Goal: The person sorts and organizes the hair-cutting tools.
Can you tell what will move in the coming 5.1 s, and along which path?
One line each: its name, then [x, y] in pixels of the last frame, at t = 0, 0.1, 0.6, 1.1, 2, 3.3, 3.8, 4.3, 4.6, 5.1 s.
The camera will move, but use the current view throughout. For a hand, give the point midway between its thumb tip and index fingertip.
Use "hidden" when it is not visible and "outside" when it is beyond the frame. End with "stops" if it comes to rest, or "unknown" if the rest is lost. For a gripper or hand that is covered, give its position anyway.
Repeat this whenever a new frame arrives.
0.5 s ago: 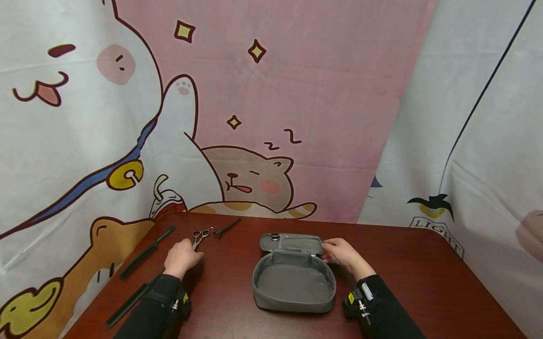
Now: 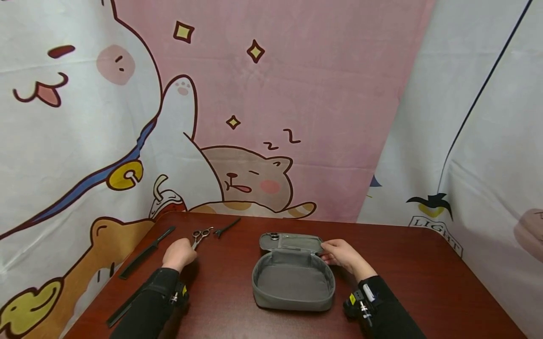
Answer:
silver hair-cutting scissors: [195, 245] [195, 245] [195, 245] [195, 246] [213, 237] [269, 243] [277, 246] [281, 249] stops
left hand: [192, 257] [191, 257] [189, 257] [190, 259] [212, 250] [270, 255] [277, 259] [281, 262] [283, 263] [285, 260]
right hand: [325, 247] [326, 247] [333, 235] [324, 231] [304, 233] [289, 238] [287, 238] [287, 241] stops

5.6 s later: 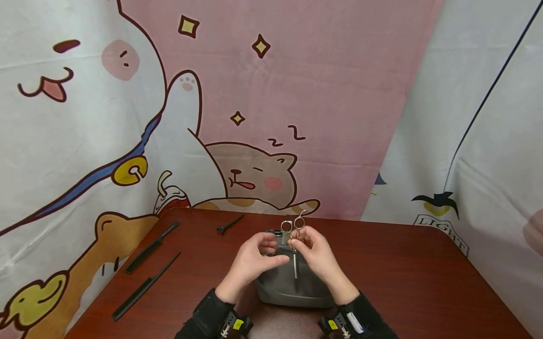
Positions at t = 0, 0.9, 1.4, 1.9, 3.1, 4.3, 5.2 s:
silver hair-cutting scissors: [294, 249] [293, 253] [289, 254] [288, 256] [289, 260] [268, 245] [255, 237]
left hand: [284, 247] [283, 241] [287, 245] [284, 246] [278, 250] [249, 237] [235, 233]
right hand: [295, 242] [290, 256] [290, 261] [289, 265] [285, 265] [319, 237] [332, 234]

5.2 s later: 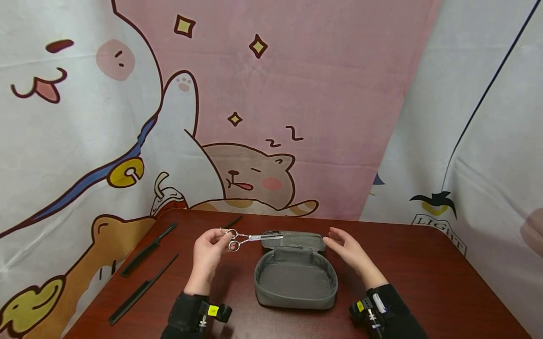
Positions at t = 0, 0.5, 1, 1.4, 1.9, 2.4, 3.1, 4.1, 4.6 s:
silver hair-cutting scissors: [253, 238] [250, 237] [250, 240] [249, 241] [249, 240] [249, 240] [251, 240] [263, 240] [272, 240]
left hand: [233, 235] [230, 235] [231, 237] [232, 237] [231, 237] [231, 237] [231, 237] [240, 236] [250, 236]
right hand: [331, 235] [331, 238] [326, 244] [325, 245] [325, 239] [327, 235] stops

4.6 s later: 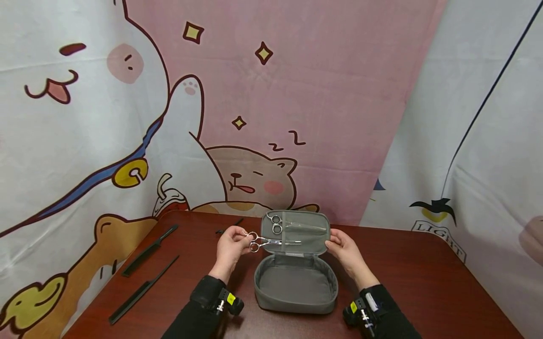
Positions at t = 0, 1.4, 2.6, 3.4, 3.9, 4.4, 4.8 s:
silver hair-cutting scissors: [273, 242] [288, 243] stops
left hand: [252, 238] [267, 238] [270, 239] [269, 249] [266, 264] [262, 271] [261, 274]

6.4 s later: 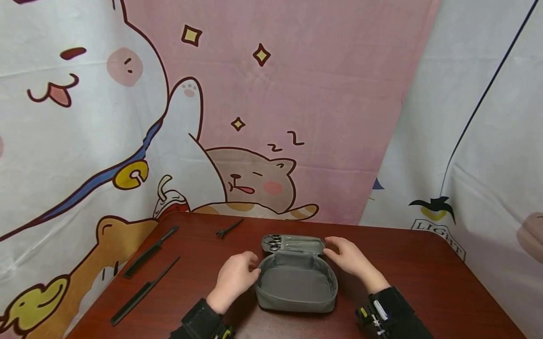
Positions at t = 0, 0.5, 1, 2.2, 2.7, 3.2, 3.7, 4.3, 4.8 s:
black rat-tail comb: [148, 287] [148, 287] [148, 287] [148, 287] [148, 287] [148, 287] [148, 288] [148, 288] [158, 277]
left hand: [261, 268] [247, 260] [218, 257] [171, 273] [161, 280] [153, 285] stops
right hand: [328, 246] [325, 244] [321, 247] [313, 259] [308, 259] unknown

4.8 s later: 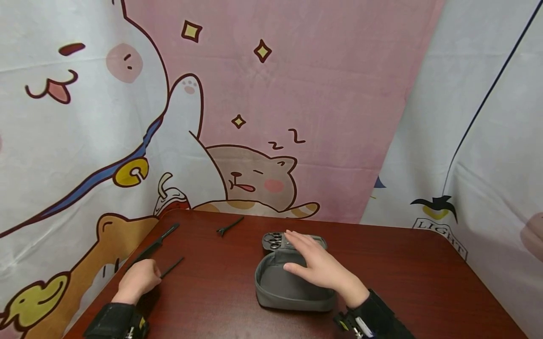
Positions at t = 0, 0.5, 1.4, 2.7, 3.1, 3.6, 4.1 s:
black rat-tail comb: [158, 276] [168, 264] [224, 245] [260, 254] [264, 253] [270, 249] [282, 246]
right hand: [287, 250] [280, 244] [271, 243] [274, 236] [277, 238] [287, 235] [300, 230]

